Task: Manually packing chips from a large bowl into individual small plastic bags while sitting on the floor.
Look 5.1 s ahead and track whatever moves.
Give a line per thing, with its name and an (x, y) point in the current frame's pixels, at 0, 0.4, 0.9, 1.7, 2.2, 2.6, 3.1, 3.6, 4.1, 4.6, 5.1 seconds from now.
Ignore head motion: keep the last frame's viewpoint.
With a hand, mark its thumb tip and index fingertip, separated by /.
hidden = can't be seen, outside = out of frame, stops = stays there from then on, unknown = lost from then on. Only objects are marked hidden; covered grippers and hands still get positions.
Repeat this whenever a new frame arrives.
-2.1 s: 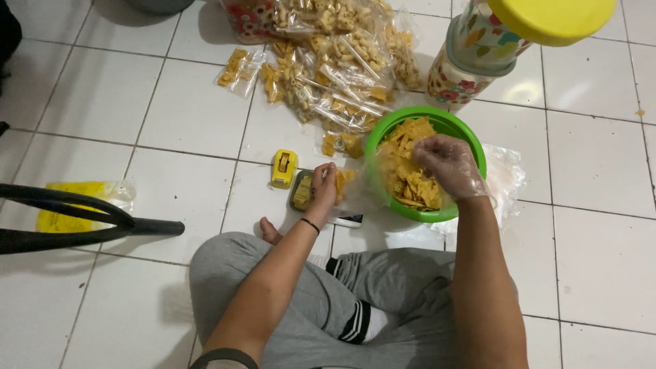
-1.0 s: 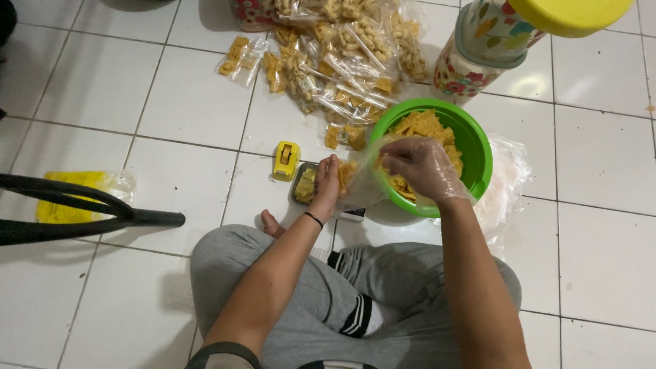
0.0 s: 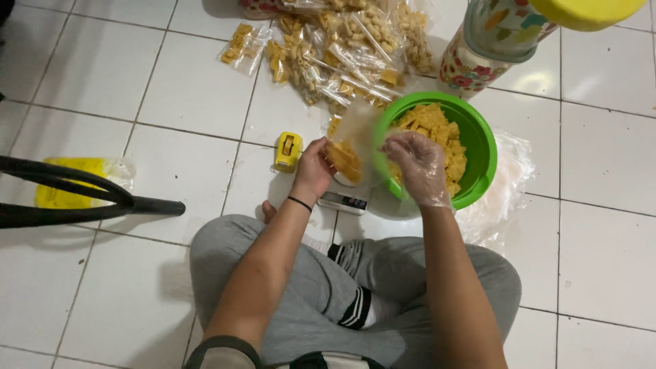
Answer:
small clear plastic bag of chips: (351, 149) (367, 159) (340, 157) (357, 162) stops
left hand: (323, 138)/(323, 142) (359, 162)/(359, 149) (319, 147)/(327, 155) (340, 192)/(330, 194) (323, 171)/(323, 166) (329, 169)/(327, 164) (331, 176)/(323, 170) (330, 172)/(324, 174) (327, 167)/(322, 168) (327, 165)/(320, 159) (327, 165)/(322, 161)
right hand: (387, 146)/(390, 141) (400, 123)/(396, 128) (383, 191)/(386, 166) (396, 185)/(408, 180) (509, 209)/(501, 217) unknown

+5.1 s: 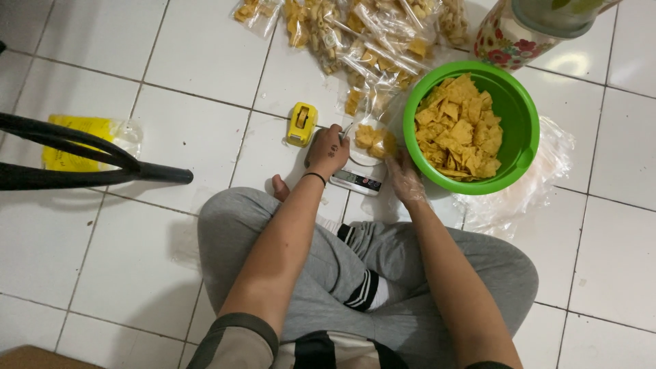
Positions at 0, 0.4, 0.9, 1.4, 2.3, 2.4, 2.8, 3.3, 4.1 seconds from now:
small clear plastic bag of chips: (375, 136) (370, 140) (369, 149) (377, 150) (408, 156) (410, 155) (426, 151) (436, 142) (438, 142)
left hand: (344, 137)/(339, 132) (342, 135)/(342, 148) (360, 142)/(347, 149) (379, 141)/(368, 144) (394, 141)/(389, 145) (395, 140)/(390, 146) (407, 137)/(395, 140) (415, 121)/(408, 119) (421, 122)/(422, 117)
right hand: (388, 157)/(396, 151) (384, 164)/(390, 161) (376, 174)/(382, 170) (389, 180)/(393, 175) (404, 175)/(407, 151) (407, 173)/(410, 153) (427, 151)/(430, 156) (435, 146)/(445, 154) (438, 144)/(439, 155)

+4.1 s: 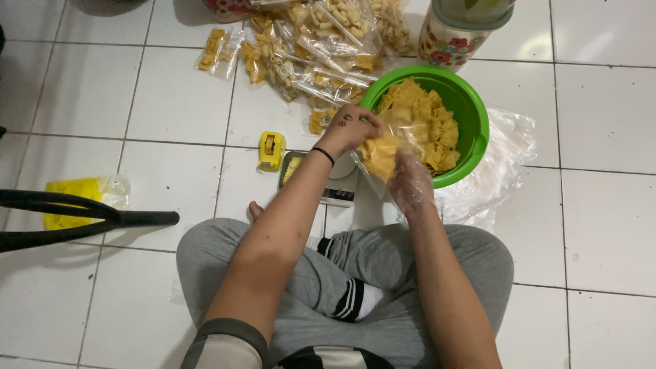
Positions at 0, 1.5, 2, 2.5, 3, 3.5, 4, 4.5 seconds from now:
small clear plastic bag of chips: (388, 150) (389, 160) (351, 163) (325, 159) (328, 156) stops
left hand: (378, 133)/(380, 129) (385, 130)/(385, 137) (326, 155)/(331, 148) (314, 145)/(322, 152) (312, 141)/(315, 146) (302, 143)/(299, 137) (304, 151)/(306, 152) (307, 153)/(309, 156)
right hand: (399, 151)/(402, 161) (409, 144)/(405, 150) (378, 145)/(380, 149) (344, 132)/(347, 134) (370, 181)/(372, 158) (379, 177)/(382, 163) (379, 177)/(381, 163) (342, 184)/(347, 170)

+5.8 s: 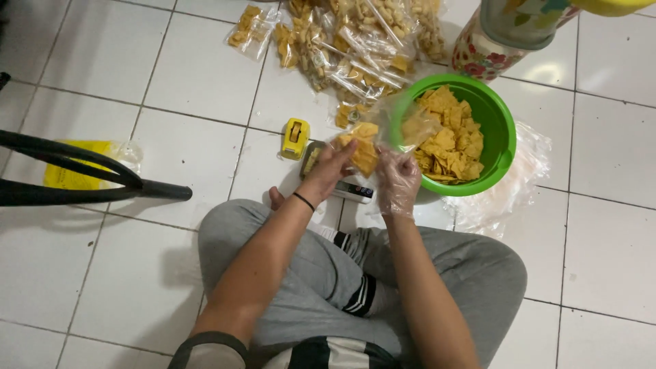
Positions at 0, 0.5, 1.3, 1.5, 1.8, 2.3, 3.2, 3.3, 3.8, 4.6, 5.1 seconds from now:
small clear plastic bag of chips: (369, 140) (392, 144) (404, 174) (402, 174) (397, 160) (365, 149) (351, 158) (349, 157) (358, 165) (348, 166) (353, 171)
left hand: (356, 138)/(351, 143) (384, 146)/(374, 140) (406, 172)/(399, 164) (395, 168)/(390, 159) (374, 157)/(372, 149) (344, 150)/(358, 151) (328, 135)/(336, 145) (326, 134)/(335, 144) (335, 140)/(347, 153) (323, 129)/(329, 145) (334, 135)/(337, 148)
right hand: (380, 154)/(395, 165) (450, 157)/(441, 148) (424, 177)/(422, 165) (430, 183)/(427, 175) (464, 156)/(468, 153) (383, 143)/(386, 137) (404, 167)/(424, 164) (408, 167)/(427, 170) (420, 145)/(435, 129) (422, 130)/(425, 131) (421, 122)/(433, 121)

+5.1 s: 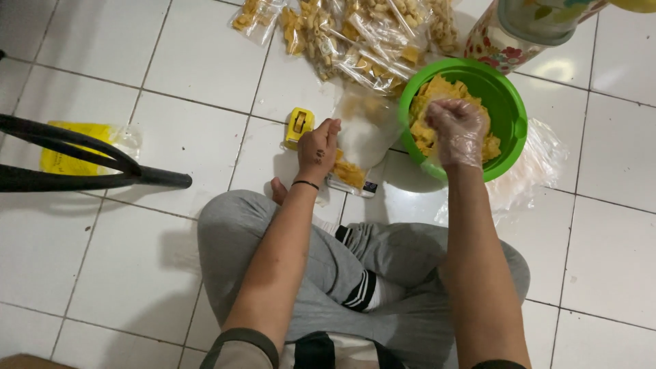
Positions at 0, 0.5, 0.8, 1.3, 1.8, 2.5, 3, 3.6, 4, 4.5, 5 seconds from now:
small clear plastic bag of chips: (355, 159) (358, 165) (348, 157) (354, 151) (357, 156) (357, 156) (357, 156) (355, 151) (354, 154) (348, 167) (400, 158)
left hand: (336, 121)/(338, 135) (344, 125)/(339, 139) (328, 114)/(326, 137) (339, 116)/(334, 130) (458, 217)/(460, 217) (529, 291)/(543, 293) (358, 133)/(374, 137) (333, 120)/(332, 134) (330, 131)/(322, 121) (337, 156)/(327, 145) (382, 160)/(381, 149)
right hand: (426, 110)/(438, 109) (402, 146)/(400, 142) (433, 136)/(427, 135) (381, 201)/(375, 192) (380, 198)/(379, 192) (384, 201)/(386, 193) (383, 195)/(381, 188) (383, 190)/(386, 195) (381, 189)/(384, 184) (360, 160)/(363, 160) (427, 147)/(426, 148)

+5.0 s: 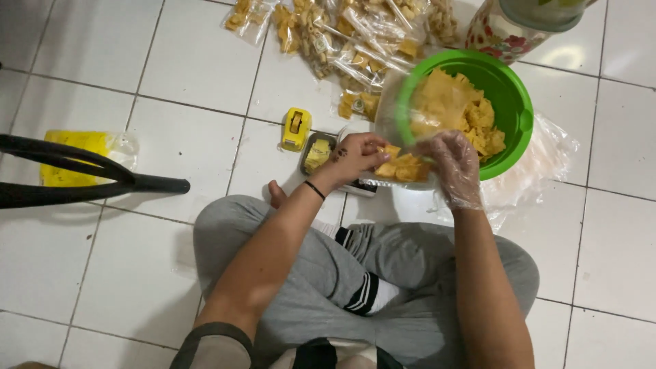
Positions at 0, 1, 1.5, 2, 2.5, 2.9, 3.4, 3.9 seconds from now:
small clear plastic bag of chips: (404, 154) (445, 142) (447, 142) (448, 141) (436, 136) (426, 137) stops
left hand: (385, 156)/(384, 145) (419, 136)/(417, 131) (421, 147)/(419, 138) (417, 138)/(402, 130) (411, 126)/(405, 130) (404, 105)/(399, 119) (399, 107)/(396, 114) (428, 125)/(399, 116)
right hand: (431, 142)/(430, 143) (445, 152)/(445, 143) (444, 143)/(448, 136) (449, 142)/(452, 131) (437, 143)/(440, 125) (436, 145)/(434, 137) (436, 141)/(441, 142) (430, 142)/(430, 139)

